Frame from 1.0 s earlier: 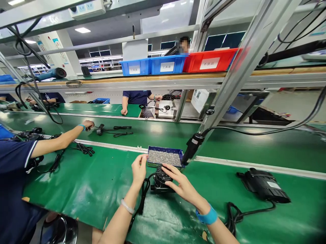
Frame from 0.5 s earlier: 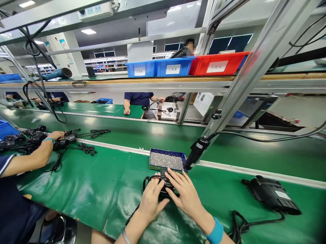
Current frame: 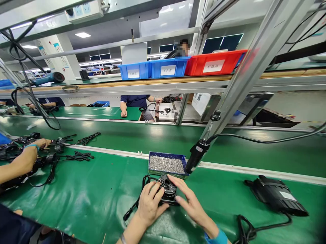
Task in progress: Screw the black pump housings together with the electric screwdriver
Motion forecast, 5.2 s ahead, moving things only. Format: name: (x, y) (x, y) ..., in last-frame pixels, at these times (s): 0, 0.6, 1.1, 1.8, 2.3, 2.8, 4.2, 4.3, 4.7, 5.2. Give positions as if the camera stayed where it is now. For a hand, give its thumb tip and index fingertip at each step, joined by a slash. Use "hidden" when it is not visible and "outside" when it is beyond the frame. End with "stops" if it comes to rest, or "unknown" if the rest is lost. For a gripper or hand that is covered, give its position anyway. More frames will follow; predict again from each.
left hand: (166, 201)/(164, 187) (151, 161)/(153, 162) (159, 166)/(158, 167) (145, 164)/(145, 164) (159, 192)/(159, 194) (161, 190)/(160, 195) (158, 162)/(161, 163) (156, 160)/(158, 159) (152, 183)/(150, 182) (158, 176)/(157, 177)
right hand: (175, 194)/(168, 177) (162, 167)/(165, 168) (166, 163)/(166, 167) (182, 190)/(182, 189) (179, 196)/(175, 193) (179, 183)/(175, 181) (174, 177)/(173, 180) (174, 178)/(173, 181) (177, 178)/(172, 174) (170, 179)/(163, 176)

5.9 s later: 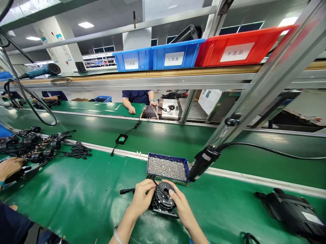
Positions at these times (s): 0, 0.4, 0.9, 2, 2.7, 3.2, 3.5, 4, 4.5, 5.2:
black pump housing with cord: (164, 197) (164, 197) (165, 198) (165, 199) (166, 200) (166, 201) (168, 200) (169, 198) (168, 197) (173, 200)
black electric screwdriver: (204, 162) (204, 162) (198, 168) (196, 185) (178, 182) (164, 179) (178, 187) (178, 181) (204, 188) (168, 164)
left hand: (155, 187)/(161, 188) (172, 224)/(167, 195) (171, 218)/(164, 194) (171, 219)/(165, 197) (173, 218)/(166, 195) (175, 220)/(168, 192) (175, 219)/(168, 193) (176, 217)/(168, 192) (170, 215)/(168, 191) (180, 214)/(173, 195)
right hand: (169, 188)/(162, 183) (171, 189)/(167, 179) (187, 167)/(192, 161) (230, 193)/(178, 178) (208, 185)/(161, 174) (187, 187)/(154, 180) (207, 200)/(161, 183) (206, 192)/(165, 178) (260, 213)/(180, 171) (183, 162)/(157, 156)

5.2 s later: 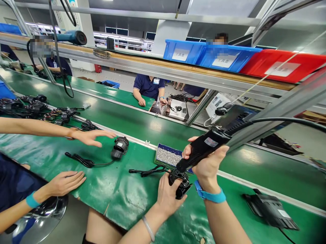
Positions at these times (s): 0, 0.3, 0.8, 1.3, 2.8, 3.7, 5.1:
black pump housing with cord: (180, 183) (180, 183) (181, 183) (175, 181) (185, 181) (163, 188) hidden
black electric screwdriver: (203, 148) (201, 150) (201, 148) (251, 145) (228, 167) (214, 157) (214, 157)
left hand: (184, 195)/(181, 179) (183, 195)/(182, 179) (185, 195)/(183, 178) (176, 193)/(177, 176) (173, 187)/(178, 168) (160, 182)/(150, 163) (107, 162)/(111, 147)
right hand: (230, 147)/(190, 141) (227, 148)/(188, 145) (227, 149)/(188, 148) (296, 150)/(232, 133) (283, 177)/(217, 162) (153, 191)/(162, 172) unknown

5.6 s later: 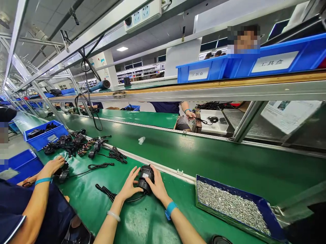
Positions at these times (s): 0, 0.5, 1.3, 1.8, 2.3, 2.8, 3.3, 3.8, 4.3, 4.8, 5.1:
black pump housing with cord: (146, 178) (160, 217) outside outside outside outside outside outside outside stops
left hand: (143, 188)/(140, 168) (154, 219)/(155, 198) outside/(223, 230) (243, 239)/(224, 236) outside/(227, 229) outside outside outside/(227, 237) outside outside outside
right hand: (148, 176)/(150, 165) (166, 219)/(169, 198) outside/(232, 228) outside/(243, 229) outside/(251, 238) (252, 222)/(236, 224) (208, 194)/(213, 198) (231, 200)/(225, 202) outside outside outside

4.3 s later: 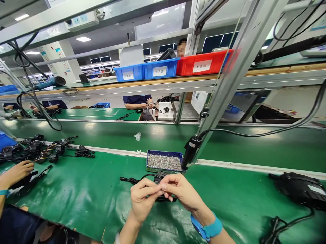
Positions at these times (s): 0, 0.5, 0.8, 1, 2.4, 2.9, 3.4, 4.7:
left hand: (160, 190)/(162, 188) (147, 191)/(148, 192) (154, 212)/(156, 210) (154, 209)/(157, 211) (155, 189)/(158, 189) (163, 204)/(156, 185) (164, 197)/(161, 186) (168, 202)/(162, 183)
right hand: (159, 186)/(160, 190) (178, 182)/(176, 180) (195, 194)/(195, 189) (188, 195)/(188, 194) (178, 188)/(174, 187) (177, 196)/(175, 193) (176, 197)/(172, 191) (167, 181)/(165, 176)

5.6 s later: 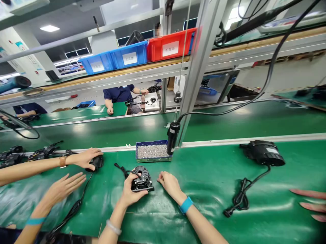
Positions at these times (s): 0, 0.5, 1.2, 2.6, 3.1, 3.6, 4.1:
black pump housing with cord: (141, 179) (145, 179) (145, 179) (150, 174) stops
black electric screwdriver: (173, 137) (173, 137) (173, 137) (170, 138) (165, 140) (154, 142) (156, 144)
left hand: (146, 191)/(138, 178) (152, 193)/(144, 177) (153, 195)/(145, 178) (156, 188)/(148, 172) stops
right hand: (159, 178)/(159, 180) (154, 181)/(151, 182) (159, 183)/(152, 181) (164, 144)/(166, 141) (178, 133)/(152, 138) (163, 139)/(144, 145) (163, 142)/(145, 148)

